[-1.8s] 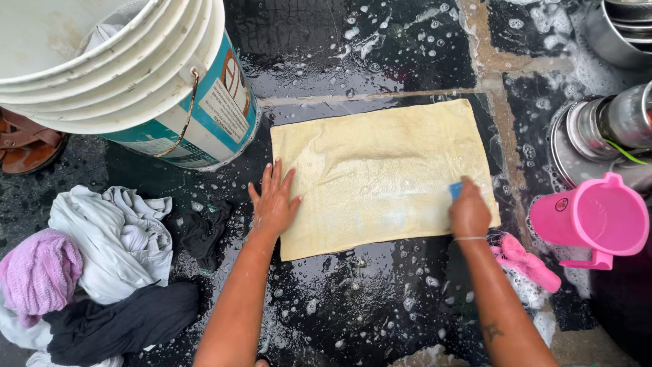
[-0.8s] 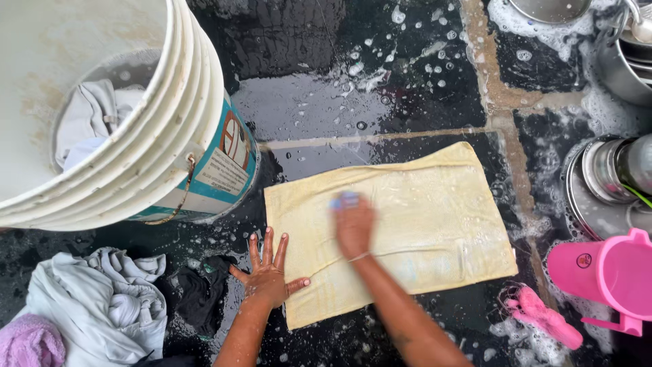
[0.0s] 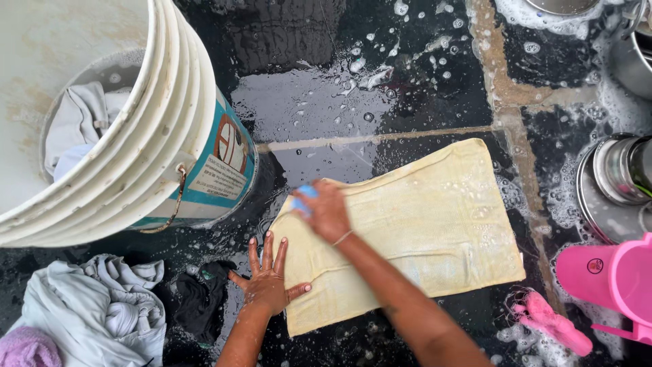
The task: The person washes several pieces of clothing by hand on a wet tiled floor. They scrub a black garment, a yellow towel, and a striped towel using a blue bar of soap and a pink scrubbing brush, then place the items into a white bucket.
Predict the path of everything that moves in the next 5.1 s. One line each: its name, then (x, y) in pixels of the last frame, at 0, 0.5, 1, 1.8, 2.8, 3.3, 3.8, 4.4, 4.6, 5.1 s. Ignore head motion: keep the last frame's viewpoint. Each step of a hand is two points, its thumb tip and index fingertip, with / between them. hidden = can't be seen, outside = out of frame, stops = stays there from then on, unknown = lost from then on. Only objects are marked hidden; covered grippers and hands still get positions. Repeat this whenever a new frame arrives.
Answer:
yellow towel: (399, 234) (396, 230) (379, 242) (391, 257) (400, 229) (387, 230) (391, 230) (383, 235) stops
blue soap bar: (304, 198) (326, 216) (467, 231) outside (496, 359) stops
left hand: (311, 289)/(284, 241) (312, 291)/(285, 240) (299, 319)/(281, 242) (280, 261)/(288, 227) (305, 257)/(287, 188) (303, 242)/(279, 188) (297, 226)/(279, 187) (312, 277)/(290, 215) (308, 274)/(287, 205) (294, 285)/(290, 210)
right hand: (307, 208)/(307, 192) (321, 226)/(323, 211) (445, 228)/(459, 220) (493, 329)/(495, 340) (291, 214)/(312, 182) (393, 185)/(418, 162) (464, 172)/(490, 155) (422, 271)/(446, 249) (455, 264)/(489, 251) (471, 245)/(485, 243)

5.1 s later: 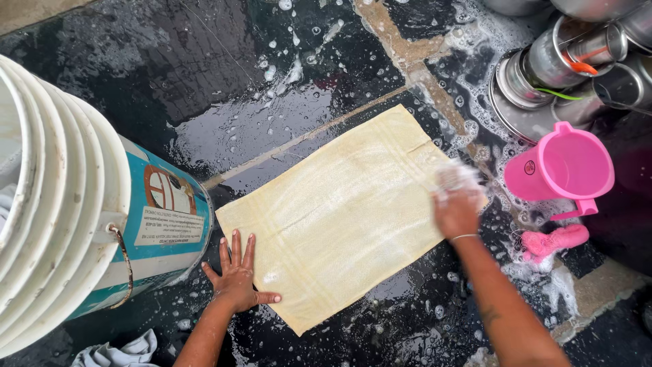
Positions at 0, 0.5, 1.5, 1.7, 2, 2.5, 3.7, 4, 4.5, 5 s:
yellow towel: (346, 216) (354, 216) (343, 214) (349, 214) (343, 222) (349, 215) (350, 222) (349, 210) (348, 227) (344, 231)
pink scrubbing brush: (554, 241) (554, 241) (554, 241) (554, 241) (554, 241) (533, 250) (443, 217) (305, 268) (409, 211) (478, 196)
left hand: (282, 302)/(252, 233) (277, 309)/(250, 235) (278, 309)/(250, 234) (276, 308)/(248, 232) (275, 311)/(246, 243) (292, 314)/(271, 272) (292, 341)/(262, 271) (290, 336)/(264, 267) (289, 284)/(248, 242) (281, 302)/(247, 247)
right hand: (428, 196)/(440, 189) (292, 237)/(293, 206) (416, 159)/(436, 138) (326, 274)/(339, 238) (366, 279)/(376, 245) (545, 262)/(554, 247) (442, 232)/(442, 223) (334, 285)/(334, 287) (407, 233)/(407, 227) (454, 203)/(460, 192)

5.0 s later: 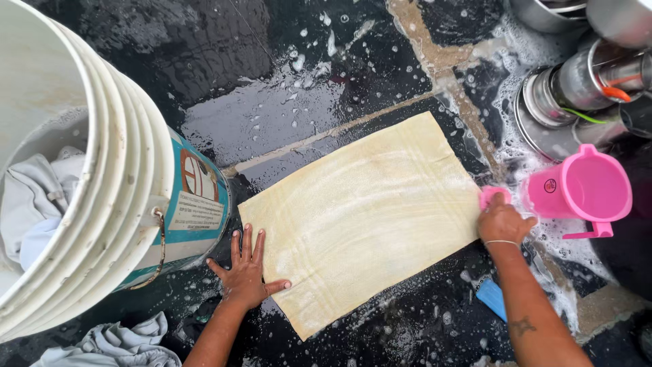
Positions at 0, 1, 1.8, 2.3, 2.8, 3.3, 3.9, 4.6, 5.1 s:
yellow towel: (359, 221) (366, 220) (360, 224) (370, 223) (371, 218) (373, 215) (367, 211) (371, 216) (370, 216)
pink scrubbing brush: (494, 199) (362, 176) (467, 153) (390, 142) (273, 181) (262, 204) (277, 190) (244, 207) (330, 169)
left hand: (292, 285)/(261, 228) (288, 299)/(260, 230) (283, 304)/(257, 230) (284, 305)/(258, 230) (285, 302)/(257, 229) stops
right hand: (469, 203)/(475, 193) (373, 191)/(371, 186) (449, 162)/(450, 157) (395, 159)/(394, 147) (303, 184)/(299, 184) (288, 217)/(283, 212) (299, 208)/(294, 206) (282, 215)/(272, 207) (342, 188)/(340, 185)

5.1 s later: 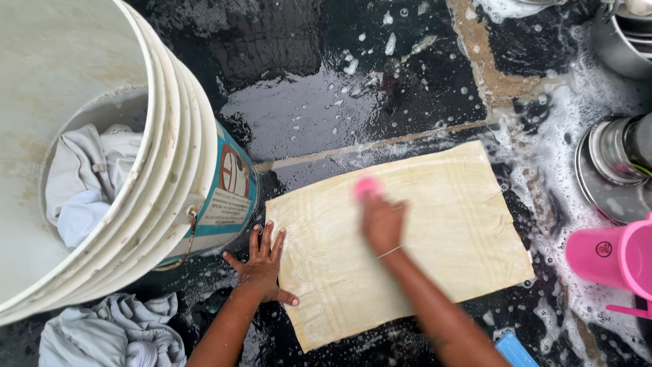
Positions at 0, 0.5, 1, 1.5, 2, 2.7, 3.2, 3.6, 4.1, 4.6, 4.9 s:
yellow towel: (397, 243) (382, 243) (395, 240) (435, 249) (459, 268) (330, 354) (314, 324) outside (404, 300) (374, 274) (227, 292)
pink scrubbing brush: (368, 190) (513, 224) (450, 275) (610, 350) outside stops
left hand: (296, 309)/(281, 228) (294, 305)/(277, 226) (297, 299)/(278, 229) (348, 340)/(333, 276) (347, 330)/(359, 309) (293, 366)/(359, 361) (328, 358)/(344, 338) outside (421, 348)/(418, 311) (399, 319)/(369, 262) (239, 335)/(200, 293)
right hand: (373, 207)/(371, 203) (495, 230)/(497, 227) (452, 297)/(453, 289) (571, 352)/(620, 349) (365, 320)/(371, 299) (365, 308)/(365, 281) outside/(363, 340) outside (387, 290)/(404, 285) (374, 249)/(384, 249) outside/(359, 350)

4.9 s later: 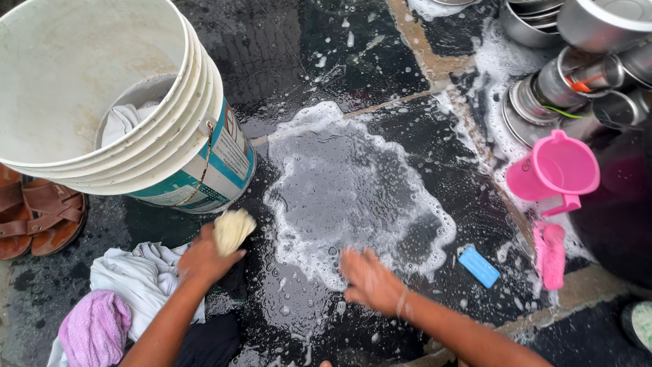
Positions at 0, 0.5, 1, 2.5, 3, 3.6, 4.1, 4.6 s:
yellow towel: (233, 230) (199, 242) (192, 254) stops
white bucket with teal label: (127, 97) (127, 97) (127, 97) (127, 97) (91, 125) (186, 156) (207, 155) (192, 148)
soaked white garment: (126, 120) (126, 120) (126, 120) (126, 120) (126, 120) (126, 120) (182, 160) (195, 164)
left hand: (244, 253)/(212, 222) (230, 282)/(205, 249) (240, 282)/(211, 243) (230, 193)/(200, 158) (187, 144)/(159, 166) (279, 255)/(260, 232) (283, 258)/(259, 245) (273, 249)/(250, 246)
right hand: (345, 290)/(342, 262) (375, 209)/(378, 184) (310, 255)/(303, 221) (383, 242)/(399, 212) (376, 272)/(385, 223) (357, 172)/(358, 155) (205, 218)/(162, 177) (235, 200)/(205, 181)

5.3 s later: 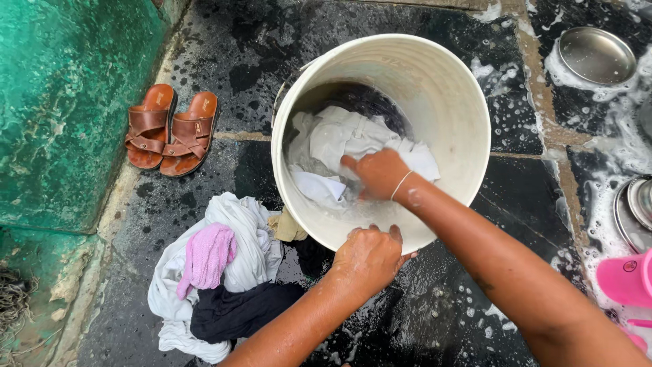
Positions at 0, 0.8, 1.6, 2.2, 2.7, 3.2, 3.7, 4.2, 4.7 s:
white bucket with teal label: (381, 145) (378, 147) (380, 150) (352, 100) (372, 93) (469, 112) stops
teal and white striped towel: hidden hidden hidden hidden (579, 216) (542, 236) (560, 222) (540, 193) (484, 207)
soaked white garment: (351, 151) (345, 164) (358, 164) (348, 115) (348, 115) hidden hidden hidden hidden
left hand: (412, 255)/(388, 238) (415, 253)/(389, 247) (412, 253)/(396, 245) (406, 178)/(380, 184) (360, 125)/(336, 107) (503, 254)/(507, 241) (486, 177)/(496, 165) (541, 83)/(531, 52) (395, 227)/(385, 207)
right hand: (362, 194)/(349, 166) (380, 152)/(374, 150) (341, 189)/(346, 180) unknown

